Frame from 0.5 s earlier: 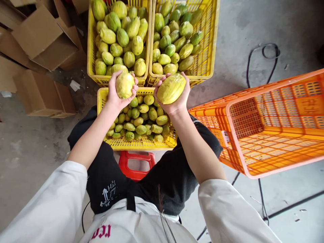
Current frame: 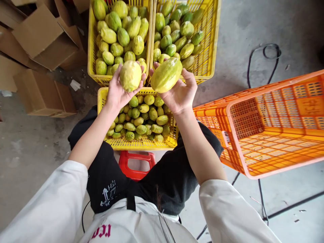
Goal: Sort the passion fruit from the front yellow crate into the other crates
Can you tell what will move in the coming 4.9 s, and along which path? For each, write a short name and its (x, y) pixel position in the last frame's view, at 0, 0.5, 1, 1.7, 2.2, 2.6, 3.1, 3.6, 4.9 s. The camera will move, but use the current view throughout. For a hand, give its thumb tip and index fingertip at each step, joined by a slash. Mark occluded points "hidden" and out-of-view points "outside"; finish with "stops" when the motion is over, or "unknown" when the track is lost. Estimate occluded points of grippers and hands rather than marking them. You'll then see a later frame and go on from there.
round yellow-green fruit: (130, 76) (128, 86) (130, 74) (126, 85) (135, 76) (128, 85) (135, 84) (129, 87) (131, 86)
large oblong yellow fruit: (166, 75) (168, 89) (174, 71) (166, 90) (168, 77) (168, 87) (168, 74) (170, 81) (160, 83)
left hand: (119, 65)/(132, 62) (128, 70)/(136, 72) (119, 63)/(134, 58) (122, 66)/(137, 71) (124, 65)/(136, 66) (123, 66)/(129, 72) (125, 70)/(139, 72) (126, 69)/(134, 76) (128, 69)/(136, 73)
right hand: (185, 67)/(176, 63) (178, 67)/(161, 75) (193, 67)/(187, 60) (180, 66)/(166, 76) (183, 64)/(169, 61) (178, 71)/(167, 73) (184, 64)/(169, 66) (182, 69)/(172, 67) (171, 74)/(161, 73)

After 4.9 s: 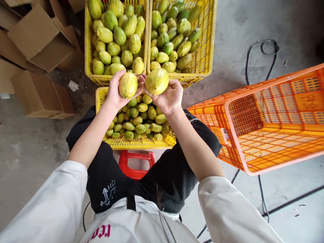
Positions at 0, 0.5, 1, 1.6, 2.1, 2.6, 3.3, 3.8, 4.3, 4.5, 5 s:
round yellow-green fruit: (128, 85) (128, 88) (124, 95) (125, 93) (120, 87) (121, 94) (121, 103) (119, 98) (120, 99) (110, 101) (123, 95)
large oblong yellow fruit: (157, 82) (162, 81) (158, 108) (145, 96) (166, 94) (165, 109) (160, 103) (166, 96) (159, 98) (165, 98) (163, 88)
left hand: (125, 69)/(133, 72) (130, 73)/(136, 77) (127, 82)/(129, 85) (117, 77)/(126, 80) (115, 73)/(124, 75) unknown
right hand: (168, 73)/(158, 72) (173, 67)/(160, 70) (158, 98)/(159, 100) (155, 87)/(147, 89) (176, 81)/(163, 80) (173, 99)/(165, 99) (166, 87)/(156, 92) (177, 84)/(169, 87) (163, 80)/(154, 84) (173, 88)/(166, 86) (173, 74)/(162, 76)

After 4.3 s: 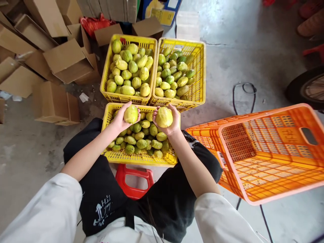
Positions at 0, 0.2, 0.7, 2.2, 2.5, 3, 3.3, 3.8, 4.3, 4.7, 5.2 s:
round yellow-green fruit: (131, 114) (121, 115) (135, 111) (138, 107) (137, 107) (137, 102) (138, 105) (139, 98) (135, 103) (137, 97) (131, 99)
large oblong yellow fruit: (164, 117) (168, 118) (168, 110) (163, 106) (164, 110) (173, 109) (168, 111) (176, 102) (167, 106) (173, 101) (170, 107)
left hand: (131, 101)/(135, 105) (115, 106)/(122, 105) (135, 97)/(140, 100) (134, 98)/(139, 100) (136, 97)/(140, 99) (134, 89)/(143, 93) (137, 92)/(144, 95) (132, 88)/(140, 90) (132, 90)/(138, 92) (129, 87)/(139, 87) (129, 89)/(135, 91)
right hand: (169, 103)/(160, 105) (176, 111)/(170, 108) (177, 100)/(168, 100) (172, 98)/(163, 98) (169, 100)/(159, 99) (182, 97)/(170, 97) (174, 99)/(164, 100) (186, 95)/(175, 93) (176, 97)/(168, 96) (185, 95)/(175, 92) (178, 98)/(171, 96)

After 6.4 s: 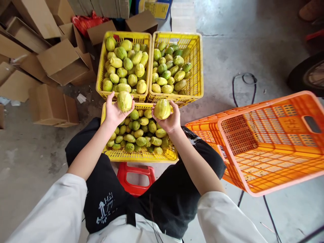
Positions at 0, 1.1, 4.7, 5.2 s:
round yellow-green fruit: (125, 101) (127, 128) (127, 71) (127, 71)
large oblong yellow fruit: (163, 109) (156, 135) (191, 66) (191, 66)
left hand: (116, 91)/(127, 92) (133, 130)/(128, 126) (128, 127)/(132, 129) (133, 129)/(137, 131)
right hand: (170, 99)/(162, 100) (156, 127)/(155, 130) (160, 129)/(162, 127) unknown

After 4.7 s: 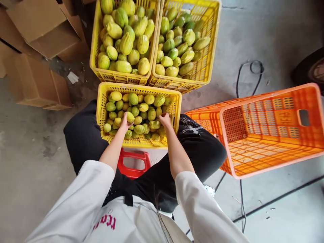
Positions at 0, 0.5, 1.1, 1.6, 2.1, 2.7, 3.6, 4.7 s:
plump yellow fruit: (130, 117) (133, 122) (144, 118) (139, 89) (132, 85) (143, 82) (135, 79) (134, 73)
slender yellow fruit: hidden hidden (159, 103) (174, 96) (181, 87) (183, 88) (177, 86) (176, 87)
left hand: (126, 113)/(130, 115) (131, 114)/(136, 117) (145, 109)/(145, 111) (128, 72)/(143, 77) (128, 64)/(140, 69) (135, 68)/(149, 70) (126, 69)/(134, 68) (124, 60)/(135, 56)

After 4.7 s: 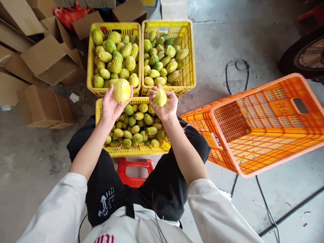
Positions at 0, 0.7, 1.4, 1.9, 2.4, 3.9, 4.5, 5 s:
plump yellow fruit: (121, 91) (117, 99) (121, 95) (115, 96) (114, 88) (119, 93) (117, 87) (119, 90)
slender yellow fruit: (159, 97) (158, 99) (159, 95) (158, 92) (161, 88) (165, 96) (157, 86) (156, 90)
left hand: (111, 83)/(119, 79) (109, 89)/(115, 87) (115, 89)/(122, 83) (107, 88)/(118, 86) (104, 85)/(115, 82) (105, 82)/(120, 84) (107, 85)/(117, 79) (110, 88)/(117, 79)
right hand: (163, 88)/(162, 85) (167, 85)/(164, 82) (164, 88)/(157, 79) (164, 88)/(160, 80) (169, 82)/(160, 81) (169, 84)/(160, 85) (165, 83)/(161, 77) (161, 87)/(159, 77)

